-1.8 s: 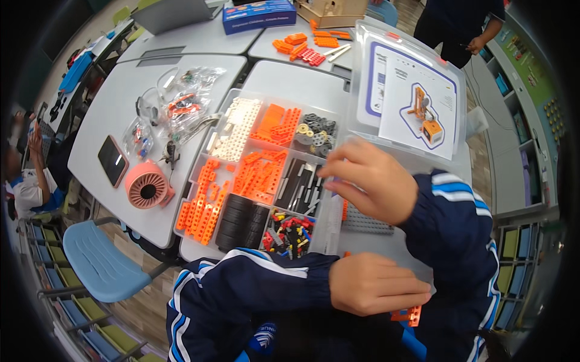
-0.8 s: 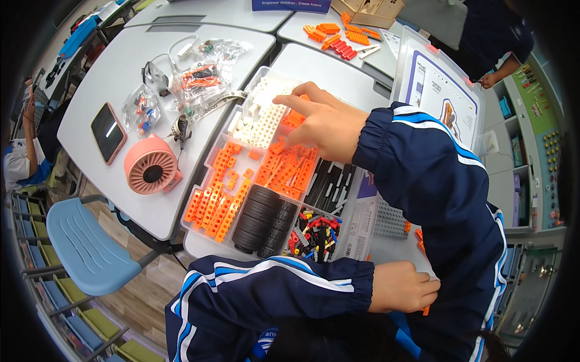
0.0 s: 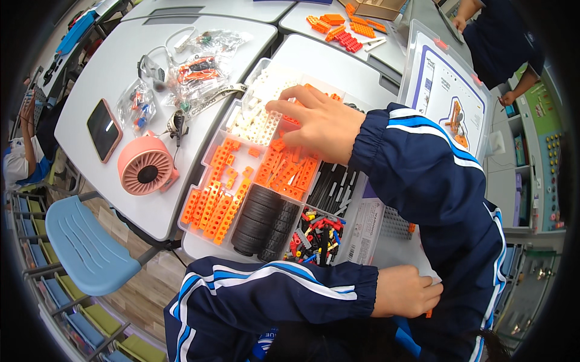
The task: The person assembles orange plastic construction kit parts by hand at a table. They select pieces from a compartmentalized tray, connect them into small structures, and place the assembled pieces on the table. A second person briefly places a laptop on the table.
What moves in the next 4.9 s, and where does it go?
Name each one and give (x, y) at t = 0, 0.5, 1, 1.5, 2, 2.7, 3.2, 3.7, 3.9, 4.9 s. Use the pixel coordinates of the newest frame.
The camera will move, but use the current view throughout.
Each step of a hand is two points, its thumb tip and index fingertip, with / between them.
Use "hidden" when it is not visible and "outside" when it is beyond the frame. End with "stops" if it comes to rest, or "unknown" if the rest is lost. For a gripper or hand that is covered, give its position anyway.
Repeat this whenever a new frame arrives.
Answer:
left hand: (419, 299)/(430, 290) (418, 299)/(430, 289) (413, 303)/(428, 290) (415, 303)/(428, 289) (414, 302)/(426, 290) (411, 280)/(410, 270) (397, 284)/(388, 272) (402, 305)/(409, 288) (401, 309)/(408, 291) (398, 313)/(402, 307)
right hand: (300, 149)/(294, 140) (311, 133)/(297, 126) (299, 154)/(284, 139) (333, 145)/(310, 148) (326, 152)/(309, 152) (352, 144)/(325, 143) (349, 176)/(343, 165) (309, 187)/(275, 178) (326, 180)/(303, 177) (308, 182)/(292, 179)

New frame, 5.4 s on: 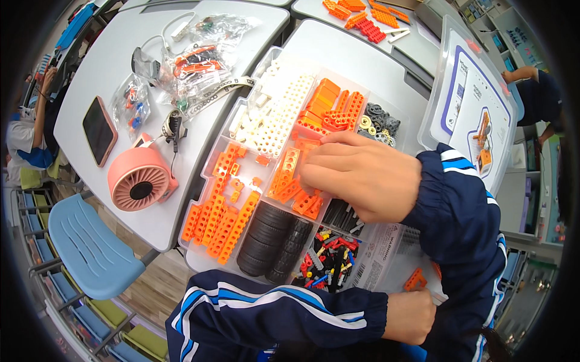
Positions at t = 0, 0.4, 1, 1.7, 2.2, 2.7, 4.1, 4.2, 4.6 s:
small orange brick: hidden hidden hidden (373, 192) (475, 255) (448, 267) (437, 271) stops
left hand: (408, 324)/(411, 319) (407, 323)/(412, 317) (406, 323)/(410, 318) (414, 322)/(423, 306) (445, 291)/(453, 277) (433, 274)/(436, 269) (427, 280)/(430, 276) stops
right hand: (348, 192)/(313, 183) (354, 207)/(325, 200) (338, 194)/(319, 188) (382, 198)/(375, 189) (474, 263)/(484, 247) (457, 279)/(459, 266) (444, 275)/(447, 269) (444, 276)/(448, 271) (443, 278)/(448, 275)

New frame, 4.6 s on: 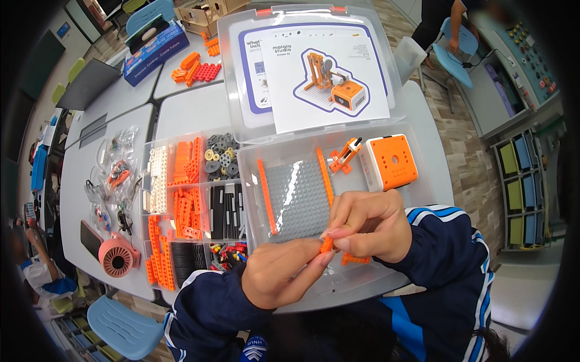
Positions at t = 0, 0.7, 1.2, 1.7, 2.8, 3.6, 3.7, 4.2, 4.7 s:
small orange brick: (327, 243) (324, 248) (322, 240) (322, 238) (322, 254) (319, 249) (319, 249) (315, 246) (319, 243)
right hand: (339, 244)/(333, 241) (336, 247)/(330, 242) (333, 235)/(326, 230) (333, 237)/(333, 229) (330, 258)/(339, 255) (330, 253)/(327, 247) (329, 252)/(324, 246) (342, 224)/(336, 220) (321, 239)/(322, 241)

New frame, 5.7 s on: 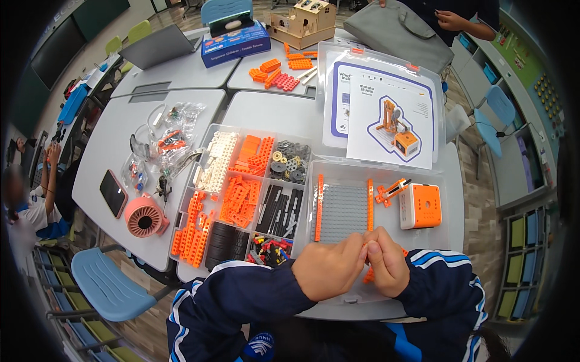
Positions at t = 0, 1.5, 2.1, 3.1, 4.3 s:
left hand: (364, 251)/(353, 254) (383, 272)/(370, 237) (388, 271)/(375, 236) (389, 272)/(370, 245) (383, 281)/(370, 244)
right hand: (369, 245)/(361, 251) (380, 240)/(366, 251) (391, 235)/(374, 247) (390, 236)/(365, 252) (380, 245)/(362, 266)

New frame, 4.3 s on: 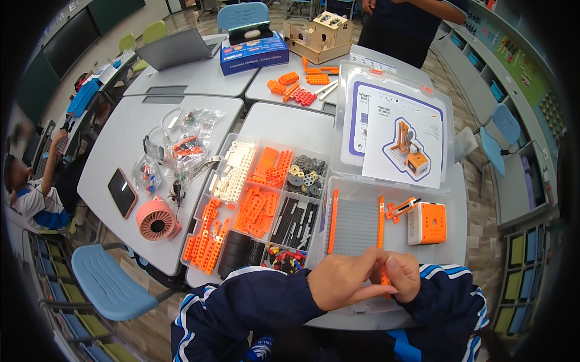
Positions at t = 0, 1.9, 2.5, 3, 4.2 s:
small orange brick: (385, 279) (373, 266) (368, 273) stops
left hand: (392, 292)/(381, 258) (371, 268)/(368, 261) (365, 279)/(372, 267) (365, 281)/(369, 269) (367, 285)/(373, 272)
right hand: (389, 259)/(370, 279) (374, 281)/(378, 272) (369, 283)/(372, 278) (364, 286)/(369, 281) (376, 281)/(368, 267)

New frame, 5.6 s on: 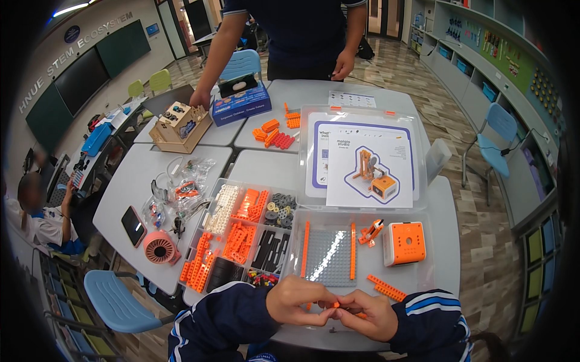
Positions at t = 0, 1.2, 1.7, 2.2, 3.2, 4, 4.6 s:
right hand: (336, 317)/(334, 302) (337, 316)/(339, 298) (338, 318)/(341, 306) (337, 319)/(344, 309) (337, 321)/(347, 315) stops

